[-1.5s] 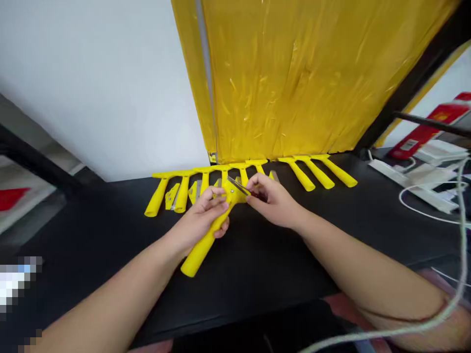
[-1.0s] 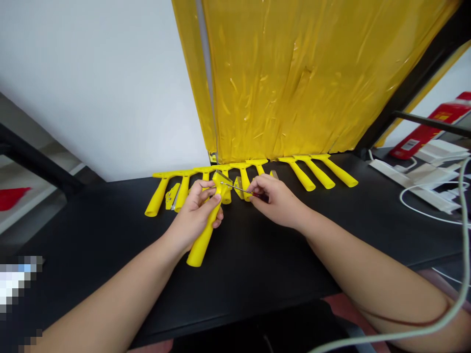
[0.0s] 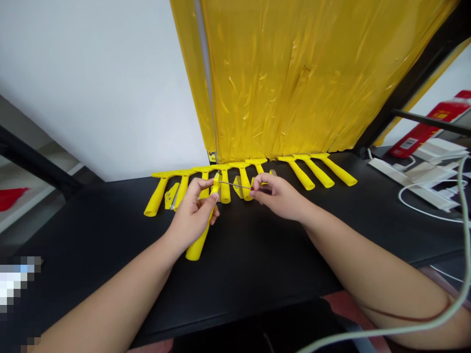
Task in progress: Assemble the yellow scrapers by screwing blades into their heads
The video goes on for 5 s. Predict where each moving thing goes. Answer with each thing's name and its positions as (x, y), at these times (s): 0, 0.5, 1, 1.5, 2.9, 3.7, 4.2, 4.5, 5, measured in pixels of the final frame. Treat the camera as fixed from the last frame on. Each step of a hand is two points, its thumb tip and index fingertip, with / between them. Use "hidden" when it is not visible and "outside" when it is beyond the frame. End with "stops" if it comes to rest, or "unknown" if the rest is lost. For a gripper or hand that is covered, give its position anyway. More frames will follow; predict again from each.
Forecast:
yellow scraper with fitted blade: (205, 218) (205, 216) (204, 215) (204, 216) (204, 215) (204, 216) (200, 200) (200, 208) (203, 198)
small red-handled screwdriver: (244, 187) (243, 186) (242, 183) (244, 183) (243, 183) (243, 184) (240, 189) (234, 207) (231, 223)
left hand: (219, 194)/(213, 187) (219, 193)/(211, 186) (216, 190)/(207, 187) (218, 191)/(209, 187) (218, 191)/(210, 179) (219, 192)/(213, 175) (213, 196)/(206, 177) (211, 188)/(202, 178) (203, 179)/(198, 182)
right hand: (248, 195)/(257, 193) (246, 194)/(254, 190) (246, 190)/(252, 189) (253, 177)/(258, 195) (250, 184)/(255, 194) (248, 188)/(254, 194) (245, 187)/(257, 204) (237, 211)/(241, 217) (233, 223)/(238, 216)

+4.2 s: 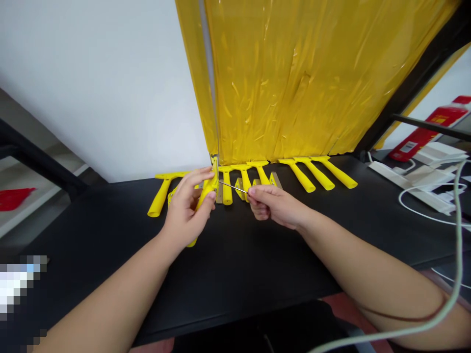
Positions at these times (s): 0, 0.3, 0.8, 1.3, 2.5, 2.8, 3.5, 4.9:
yellow scraper with fitted blade: (203, 201) (203, 209) (207, 198) (232, 198) (283, 175) (283, 175) (279, 173) (279, 173)
small red-handled screwdriver: (243, 191) (236, 208) (233, 223) (238, 225) stops
yellow scraper body: (263, 177) (263, 177) (263, 177) (263, 177) (263, 177) (263, 177) (263, 177) (217, 196)
left hand: (216, 197)/(209, 178) (214, 189)/(204, 179) (206, 181)/(200, 184) (219, 189)/(216, 186) (229, 201)/(221, 202) (229, 202)/(222, 203) (230, 203)/(222, 204) (226, 204)/(226, 205)
right hand: (247, 189)/(258, 205) (238, 212)/(243, 218) (234, 224)/(239, 217) (233, 229)/(238, 214) (278, 178)/(282, 175) (279, 180)/(283, 176) (257, 185)/(266, 179) (273, 180)/(272, 184)

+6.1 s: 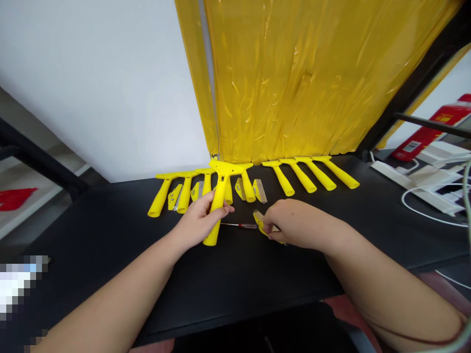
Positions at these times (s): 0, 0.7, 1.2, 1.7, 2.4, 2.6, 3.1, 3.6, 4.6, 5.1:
yellow scraper body: (219, 199) (220, 199) (220, 198) (215, 191) (222, 194) (223, 198) (223, 204) (224, 207) (225, 220) (223, 219)
silver metal blade: (259, 216) (258, 218) (260, 216) (262, 200) (262, 189) (263, 191) (258, 181) (256, 191) (248, 208) (244, 209)
left hand: (228, 209)/(228, 208) (230, 209)/(229, 209) (228, 210)/(226, 208) (221, 210)/(221, 196) (227, 207)/(225, 198) (229, 208)/(228, 200) (230, 211)/(229, 207) (231, 213)/(230, 209) (230, 225)/(245, 206) (226, 223)/(242, 204)
right hand: (273, 231)/(271, 237) (264, 229)/(257, 224) (265, 222)/(260, 219) (262, 203)/(262, 202) (256, 186)/(261, 183) (257, 189)/(265, 182) (261, 180)/(278, 180) (253, 194)/(259, 185) (244, 210)/(250, 210) (271, 233)/(264, 221)

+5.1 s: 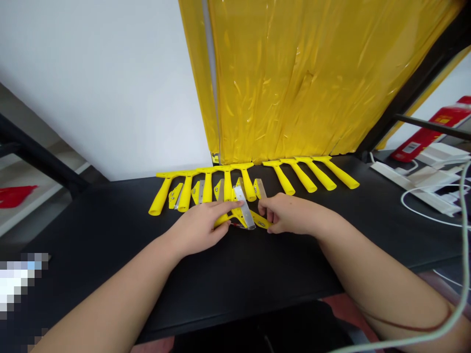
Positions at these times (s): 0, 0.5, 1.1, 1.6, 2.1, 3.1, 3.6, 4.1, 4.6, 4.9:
yellow scraper body: (224, 218) (224, 218) (226, 221) (227, 223) (227, 225) (227, 224) (223, 221) (224, 223) (229, 226) (229, 225)
silver metal blade: (245, 208) (245, 209) (248, 212) (251, 214) (255, 216) (254, 214) (249, 211) (250, 213) (256, 219) (257, 218)
yellow plastic clamp plate: (261, 221) (266, 215) (261, 200) (248, 216) (249, 217) (247, 214) (242, 211) (244, 213) (248, 218) (249, 217)
tiny silver screw: hidden (271, 228) (271, 228) (271, 228) (271, 228) (271, 228) (271, 227) (258, 208) hidden hidden
left hand: (227, 222)/(243, 203) (227, 221)/(243, 204) (231, 225)/(243, 205) (231, 228)/(242, 211) (233, 229)/(243, 216) (232, 226)/(246, 218) (229, 224)/(241, 216) (229, 225)/(244, 219) (231, 227)/(247, 223) (232, 227)/(248, 223)
right hand: (272, 232)/(265, 220) (284, 220)/(273, 215) (259, 193)/(262, 175) (242, 209)/(250, 196) (240, 212)/(256, 203) (251, 206)/(255, 205) (273, 230)/(270, 225) (260, 212)/(262, 213) (244, 212)/(254, 197) (241, 208)/(252, 195)

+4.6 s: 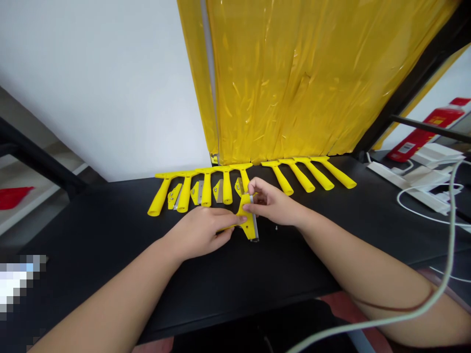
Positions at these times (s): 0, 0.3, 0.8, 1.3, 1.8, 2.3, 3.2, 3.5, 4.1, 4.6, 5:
yellow scraper body: (228, 227) (229, 225) (228, 226) (221, 218) (221, 214) (223, 215) (225, 214) (226, 206) (227, 203) (229, 212) (229, 211)
silver metal blade: (255, 219) (256, 218) (256, 220) (247, 207) (245, 203) (245, 201) (246, 201) (247, 200) (247, 198) (251, 206) (251, 207)
yellow plastic clamp plate: (247, 218) (248, 218) (249, 219) (240, 207) (238, 204) (239, 204) (241, 202) (241, 202) (242, 199) (245, 207) (245, 208)
left hand: (230, 227)/(246, 223) (231, 227)/(247, 223) (231, 227)/(247, 223) (226, 221)/(240, 214) (223, 217)/(237, 209) (225, 217)/(240, 209) (226, 216)/(242, 207) (224, 216)/(244, 213) (225, 215)/(242, 209) (228, 221)/(247, 216) (229, 222)/(247, 218)
right hand: (243, 212)/(253, 198) (241, 208)/(251, 195) (241, 210)/(246, 201) (258, 214)/(255, 213) (260, 214)/(258, 216) (243, 215)/(248, 210) (256, 197)/(261, 197) (273, 219)/(271, 214) (268, 216)/(267, 214) (246, 208)/(250, 195) (244, 206)/(247, 197)

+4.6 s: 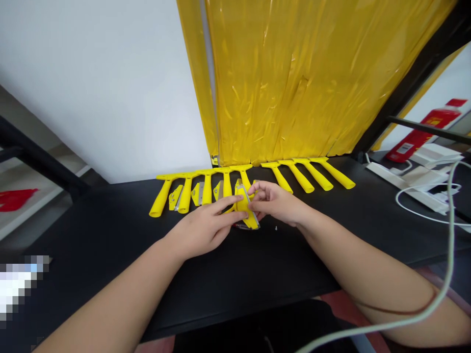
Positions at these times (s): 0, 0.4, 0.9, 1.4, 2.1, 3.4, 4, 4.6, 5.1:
small red-handled screwdriver: (238, 226) (238, 226) (238, 226) (238, 226) (238, 226) (231, 227) (249, 187) stops
yellow scraper body: (229, 213) (229, 212) (229, 212) (228, 211) (200, 220) (201, 216) (196, 206) (196, 211) (203, 220)
silver metal blade: (250, 207) (251, 207) (251, 207) (251, 206) (229, 178) (224, 172) (212, 169) (213, 169) hidden
yellow plastic clamp plate: (245, 208) (245, 208) (244, 208) (245, 207) (226, 184) (220, 179) (210, 175) (211, 175) (217, 185)
left hand: (228, 222)/(247, 216) (229, 223)/(247, 218) (229, 223)/(244, 218) (227, 220)/(244, 218) (220, 196)/(213, 186) (218, 194)/(208, 182) (209, 188)/(198, 176) (210, 189)/(201, 178) (222, 199)/(209, 187)
right hand: (245, 209)/(249, 196) (244, 207)/(247, 198) (243, 208)/(247, 202) (249, 200)/(251, 201) (258, 209)/(258, 208) (241, 229)/(243, 218) (254, 189)/(256, 186) (251, 193)/(254, 191) (251, 182)/(254, 191)

